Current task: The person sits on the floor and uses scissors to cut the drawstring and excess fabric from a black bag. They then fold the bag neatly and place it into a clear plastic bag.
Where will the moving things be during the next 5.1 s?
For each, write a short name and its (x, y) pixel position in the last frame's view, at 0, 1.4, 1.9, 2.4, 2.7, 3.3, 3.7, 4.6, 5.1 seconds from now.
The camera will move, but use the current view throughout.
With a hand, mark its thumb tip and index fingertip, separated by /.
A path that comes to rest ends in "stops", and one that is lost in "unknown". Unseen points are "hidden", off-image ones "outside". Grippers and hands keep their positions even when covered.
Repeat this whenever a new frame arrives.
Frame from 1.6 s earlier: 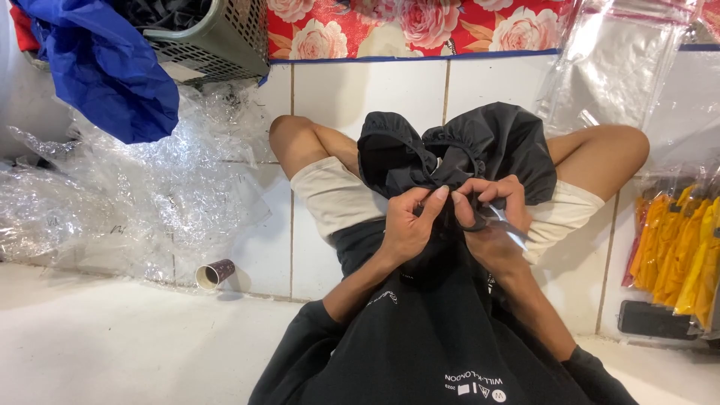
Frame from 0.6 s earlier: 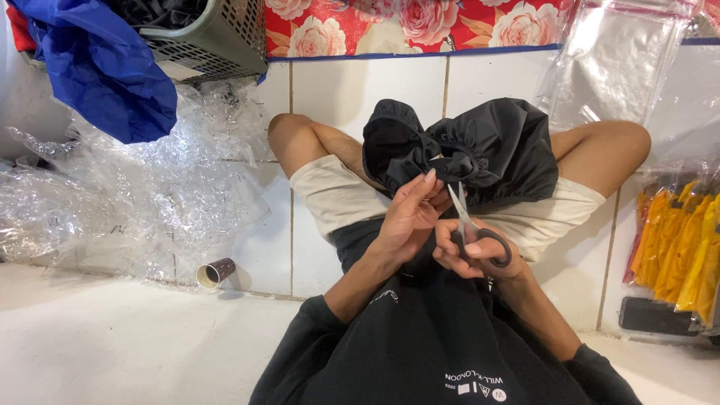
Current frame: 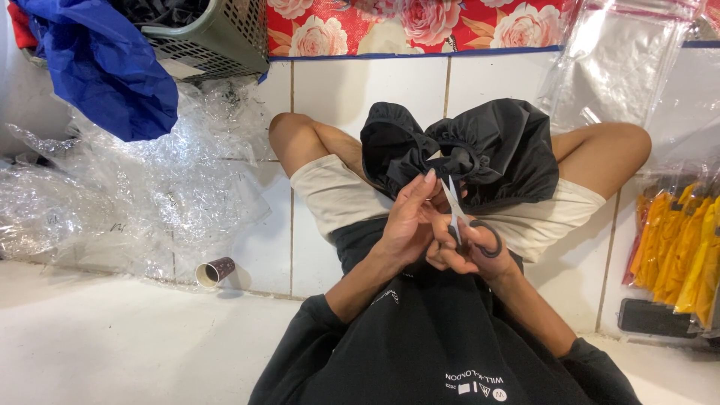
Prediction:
black-handled scissors: (462, 222) (451, 215) (463, 228) (513, 179) (492, 191) (536, 184) (539, 182) (499, 220) (520, 201)
left hand: (439, 170)/(440, 191) (432, 171)/(436, 177) (429, 163)/(425, 184) (464, 209)/(455, 196) (462, 224)/(462, 213) (420, 181)/(424, 176) (420, 181)/(430, 177) (431, 190)/(434, 197) (429, 179)/(430, 195)
right hand: (466, 228)/(447, 246) (437, 223)/(439, 241) (460, 251)/(442, 255) (472, 172)/(481, 176) (458, 207)/(476, 203) (491, 179)/(502, 161) (498, 175)/(502, 160) (451, 196)/(471, 180) (469, 190)/(486, 185)

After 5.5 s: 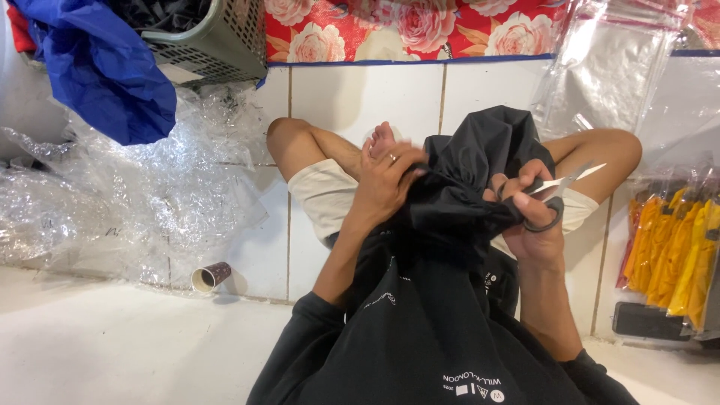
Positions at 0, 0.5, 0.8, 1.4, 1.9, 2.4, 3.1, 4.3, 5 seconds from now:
black fabric bag: (470, 175) (468, 186) (465, 186) (463, 185) (463, 164) (456, 166) (465, 165) stops
black-handled scissors: (549, 191) (590, 178) (586, 176) (582, 193) (541, 231) (537, 222) (490, 233) (485, 241) (533, 236)
left hand: (422, 166)/(424, 155) (404, 187)/(395, 211) (404, 182)/(395, 202) (413, 210)/(409, 193) (361, 192)/(371, 198) (360, 174)/(357, 174) (407, 188)/(417, 164) (424, 188)/(427, 189) (397, 178)/(398, 180)
right hand: (516, 196)/(526, 187) (559, 172)/(572, 165) (553, 172)/(566, 167) (514, 198)/(534, 166) (544, 205)/(546, 206) (539, 184)/(541, 192) (477, 186)/(480, 202) (464, 207)/(474, 203) (509, 194)/(530, 198)

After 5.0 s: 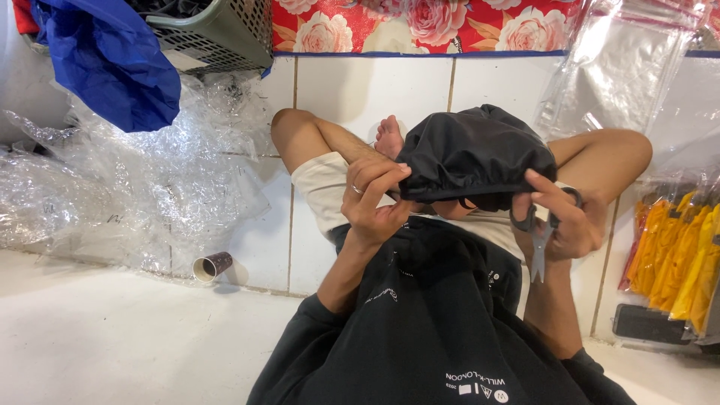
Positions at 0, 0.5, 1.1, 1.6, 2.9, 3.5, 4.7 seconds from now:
black fabric bag: (476, 155) (476, 156) (478, 156) (480, 156) (449, 158) (437, 148) (444, 146)
black-handled scissors: (541, 234) (522, 243) (497, 253) (496, 249) (577, 237) (534, 209) (505, 247)
left hand: (404, 171)/(406, 173) (410, 176)/(406, 173) (424, 179)/(420, 177) (430, 180)/(427, 179) (358, 165)/(367, 184) (394, 165)/(395, 179) (406, 169)/(402, 184)
right hand: (517, 191)/(539, 196) (506, 196)/(524, 207) (473, 206)/(486, 223) (479, 207)/(487, 218) (601, 212)/(572, 201) (501, 188)/(535, 163) (487, 191)/(500, 205)

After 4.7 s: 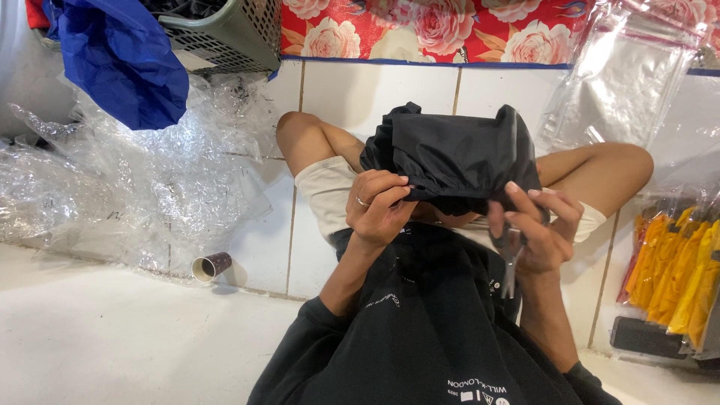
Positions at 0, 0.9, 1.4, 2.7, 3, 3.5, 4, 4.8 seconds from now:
black-handled scissors: (510, 256) (489, 235) (480, 240) (527, 185) (528, 188) (541, 184) (522, 216) (519, 221)
left hand: (414, 177)/(410, 191) (446, 202)/(453, 203) (445, 203)/(427, 168) (453, 188)/(458, 185) (451, 190)/(455, 189) (447, 188)/(451, 190) (451, 188)/(448, 189) (448, 194)/(447, 188)
right hand: (493, 201)/(505, 215) (473, 188)/(484, 204) (457, 196)/(474, 208) (478, 179)/(497, 178) (479, 178)/(500, 178) (498, 171)/(520, 173) (471, 198)/(498, 195) (481, 195)/(508, 197)

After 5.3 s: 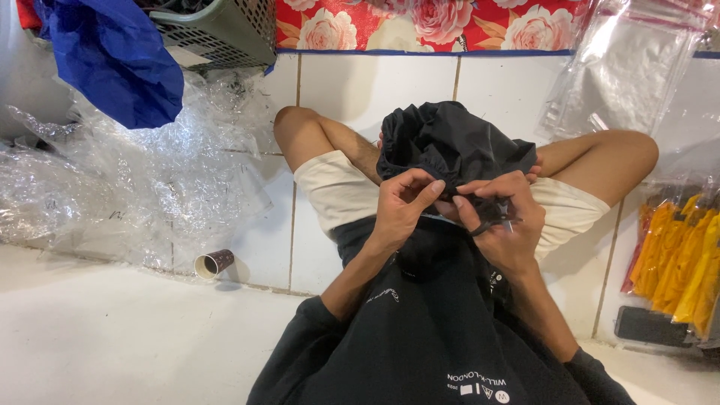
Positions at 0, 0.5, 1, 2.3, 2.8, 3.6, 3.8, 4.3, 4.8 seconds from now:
black-handled scissors: (498, 214) (496, 208) (505, 200) (535, 192) (526, 194) (528, 191) (517, 201) (508, 192) (520, 185)
left hand: (445, 182)/(443, 184) (442, 180)/(439, 184) (444, 179)/(441, 183) (442, 178)/(438, 157) (429, 177)/(430, 178) (424, 166)/(428, 169) (420, 164)/(406, 159) (444, 179)/(443, 180) (431, 171)/(439, 175)
right hand: (457, 196)/(481, 194) (460, 186)/(480, 183) (461, 188)/(485, 183) (479, 182)/(507, 183) (477, 200)/(499, 184) (477, 179)/(502, 181) (467, 188)/(494, 187) (457, 188)/(479, 174) (468, 175)/(493, 173)

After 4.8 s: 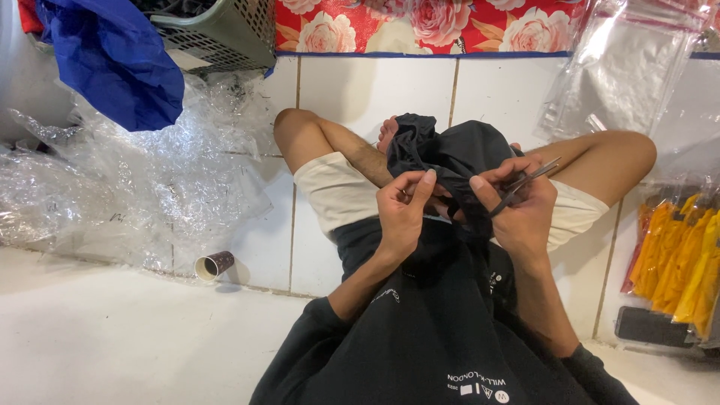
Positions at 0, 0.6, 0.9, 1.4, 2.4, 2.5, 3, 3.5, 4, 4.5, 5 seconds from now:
black-handled scissors: (520, 186) (513, 192) (501, 198) (453, 211) (510, 184) (513, 185) (513, 186) (495, 181) (506, 184) (524, 178) (514, 180)
left hand: (432, 172)/(439, 176) (439, 185)/(445, 186) (437, 186)/(430, 192) (426, 176)/(422, 181) (442, 203)/(412, 157) (445, 203)/(411, 152) (447, 201)/(400, 143) (448, 207)/(409, 146) (436, 193)/(394, 140) (423, 177)/(391, 130) (427, 181)/(395, 136)
right hand: (468, 176)/(493, 173) (465, 186)/(485, 176) (456, 192)/(477, 183) (435, 216)/(442, 203) (461, 184)/(484, 175) (467, 182)/(490, 177) (466, 186)/(492, 175) (458, 184)/(478, 172) (470, 180)/(482, 179) (482, 174)/(485, 167) (462, 179)/(484, 171)

